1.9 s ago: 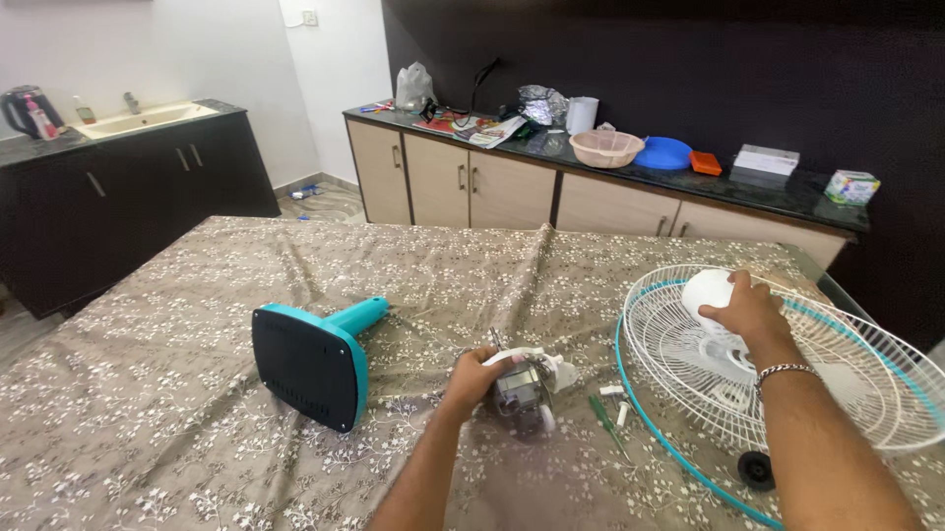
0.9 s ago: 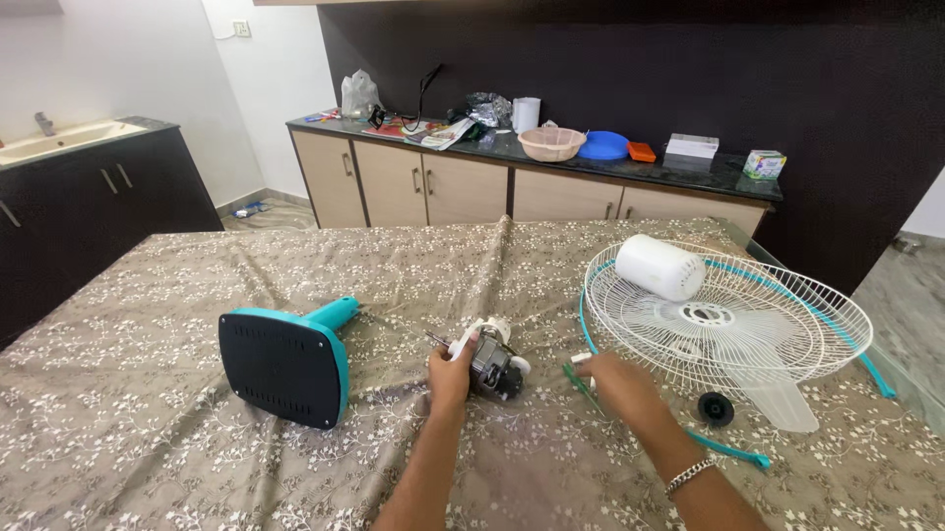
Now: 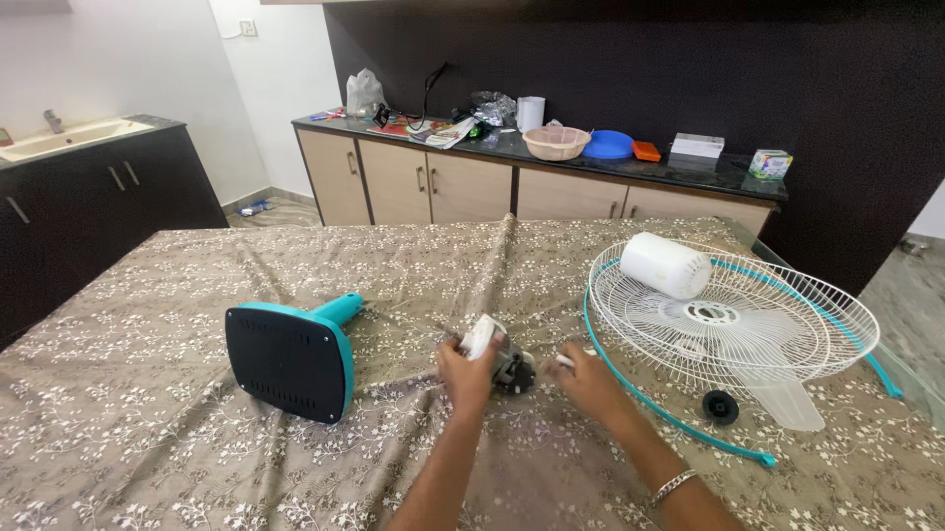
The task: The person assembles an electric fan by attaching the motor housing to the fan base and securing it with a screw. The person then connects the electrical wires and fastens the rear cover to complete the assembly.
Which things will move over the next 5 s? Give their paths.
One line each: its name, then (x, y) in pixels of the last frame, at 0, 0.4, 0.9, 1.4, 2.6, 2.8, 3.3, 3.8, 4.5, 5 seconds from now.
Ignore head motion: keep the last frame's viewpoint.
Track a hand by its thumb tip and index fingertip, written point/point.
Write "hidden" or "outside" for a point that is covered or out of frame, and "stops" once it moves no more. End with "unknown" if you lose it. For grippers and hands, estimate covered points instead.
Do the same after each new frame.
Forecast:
metal fan motor with white bracket: (501, 363) (524, 344) (536, 343) (527, 346) (494, 347) (495, 349) (497, 344) stops
small white plastic knob: (565, 360) (543, 352) (560, 351) (563, 344) (532, 365) (525, 373) (523, 381) stops
left hand: (500, 339)/(459, 344) (537, 354)/(491, 321) (529, 350)/(513, 314) (482, 338)/(470, 332) (492, 346)/(488, 355) (493, 346)/(493, 356) (484, 351)/(483, 355) (479, 356)/(484, 350) stops
right hand: (548, 367)/(563, 371) (508, 386)/(547, 331) (510, 368)/(552, 336) (514, 358)/(552, 336) (544, 357)/(533, 359) (528, 373)/(528, 376) (526, 384)/(525, 380) (526, 383)/(524, 363) (527, 389)/(533, 375) (532, 386)/(530, 378)

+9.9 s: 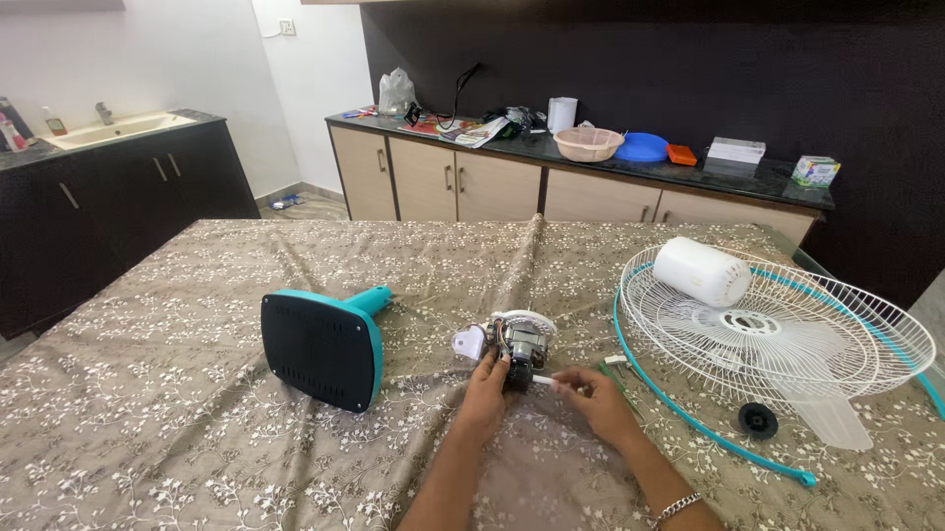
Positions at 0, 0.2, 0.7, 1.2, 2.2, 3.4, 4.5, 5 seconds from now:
right hand: (555, 390)/(554, 382) (554, 389)/(554, 374) (553, 392)/(551, 379) (549, 389)/(551, 376) (551, 388)/(551, 380) (550, 391)/(551, 385) (546, 390)/(553, 369) (533, 397)/(556, 348)

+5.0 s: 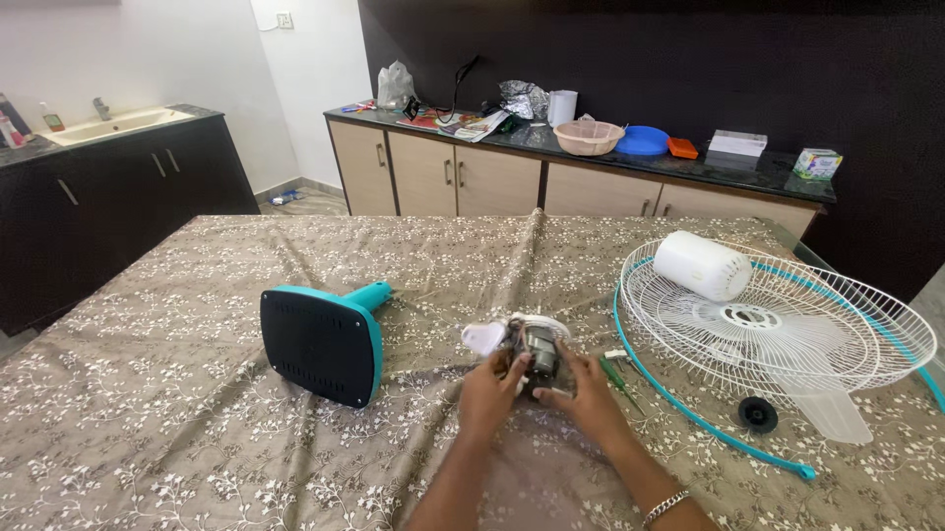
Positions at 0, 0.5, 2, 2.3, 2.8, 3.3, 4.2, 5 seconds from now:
white plastic motor cover: (701, 265) (701, 265) (698, 256) (691, 252) (685, 255) (689, 259) (590, 329) (577, 345)
metal fan motor with white bracket: (537, 351) (524, 355) (526, 349) (527, 344) (537, 347) (537, 350) (486, 330) (499, 339)
small white plastic knob: (550, 381) (553, 384) (572, 355) (570, 351) (579, 365) (581, 367) (528, 306) hidden
left hand: (524, 360)/(509, 361) (483, 339)/(465, 328) (521, 319)/(515, 337) (524, 315)/(518, 334) (538, 331)/(533, 317) (531, 338)/(530, 319) (462, 317)/(469, 314) (480, 328)/(481, 320)
right hand: (536, 393)/(559, 344) (528, 395)/(549, 352) (663, 284)/(686, 251) (691, 298)/(709, 233) (687, 301)/(716, 235) (686, 291)/(722, 242) (633, 299)/(607, 315) (618, 318)/(593, 326)

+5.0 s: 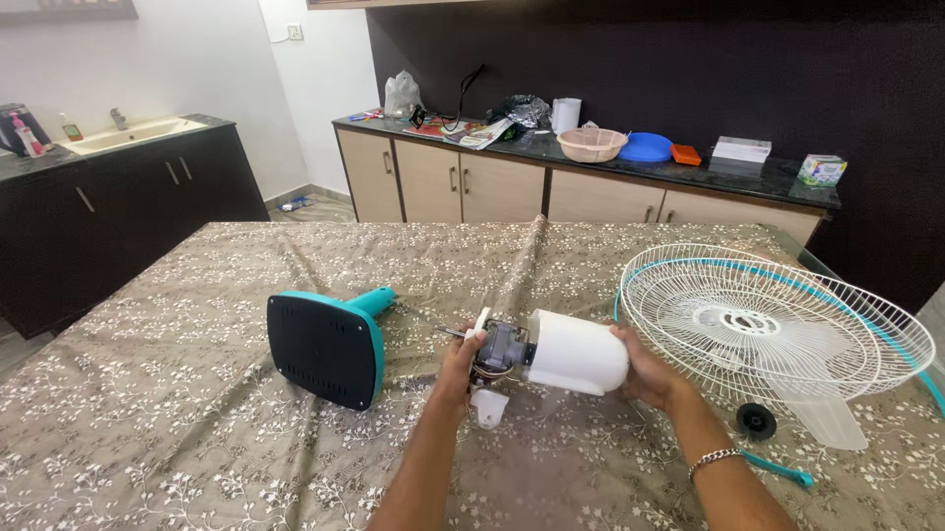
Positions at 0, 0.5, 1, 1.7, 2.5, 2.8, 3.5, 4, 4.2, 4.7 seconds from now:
white plastic motor cover: (577, 353) (579, 352) (643, 285) (674, 289) (677, 300) stops
metal fan motor with white bracket: (499, 347) (502, 347) (497, 344) (506, 348) (537, 355) (533, 357) (558, 346) (565, 338) (577, 335) (590, 332)
teal fan base with black underside: (334, 347) (334, 347) (334, 347) (334, 347) (334, 347) (334, 347) (328, 339) (361, 345) (373, 365) (404, 356)
small white plastic knob: hidden hidden (529, 321) (543, 328) (576, 354) hidden hidden hidden hidden hidden
left hand: (480, 335)/(482, 327) (486, 332)/(486, 325) (474, 330)/(486, 334) (487, 330)/(495, 337) (532, 364)/(513, 325) (527, 361)/(512, 321) (389, 344)/(337, 307) (357, 331)/(351, 272) (392, 313)/(412, 277) (493, 296)/(493, 289)
right hand: (619, 326)/(594, 334) (616, 323)/(598, 326) (699, 268)/(667, 278) (663, 322)/(696, 275) (531, 382)/(582, 329) (526, 399)/(563, 333) (562, 378)/(589, 335) (561, 370)/(595, 334) (565, 365)/(604, 331) (574, 360)/(620, 329)

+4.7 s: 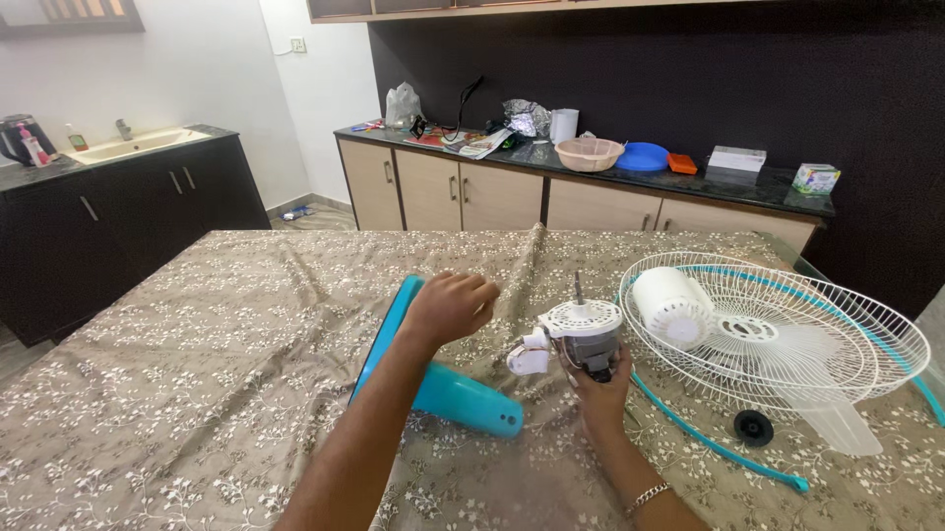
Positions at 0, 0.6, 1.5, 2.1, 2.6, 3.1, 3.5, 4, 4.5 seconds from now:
metal fan motor with white bracket: (586, 338) (614, 340) (584, 340) (579, 343) (582, 341) (593, 338) (598, 339) (589, 339) (590, 342)
teal fan base with black underside: (402, 361) (415, 335) (399, 333) (401, 331) (394, 338) (388, 339) (390, 345) (397, 336) (399, 334)
left hand: (489, 301)/(489, 295) (472, 338)/(466, 329) (472, 337)/(474, 335) (475, 348)/(487, 340) (468, 350)/(481, 338) (469, 352)/(485, 339) (477, 358)/(486, 343) (478, 355)/(495, 341) (483, 348)/(488, 343)
right hand: (570, 365)/(616, 335) (594, 356)/(635, 347) (565, 361)/(610, 340) (563, 363)/(602, 341) (564, 360)/(605, 340) (575, 355)/(610, 340) (579, 356)/(617, 343) (569, 359)/(612, 342) (570, 359)/(617, 344)

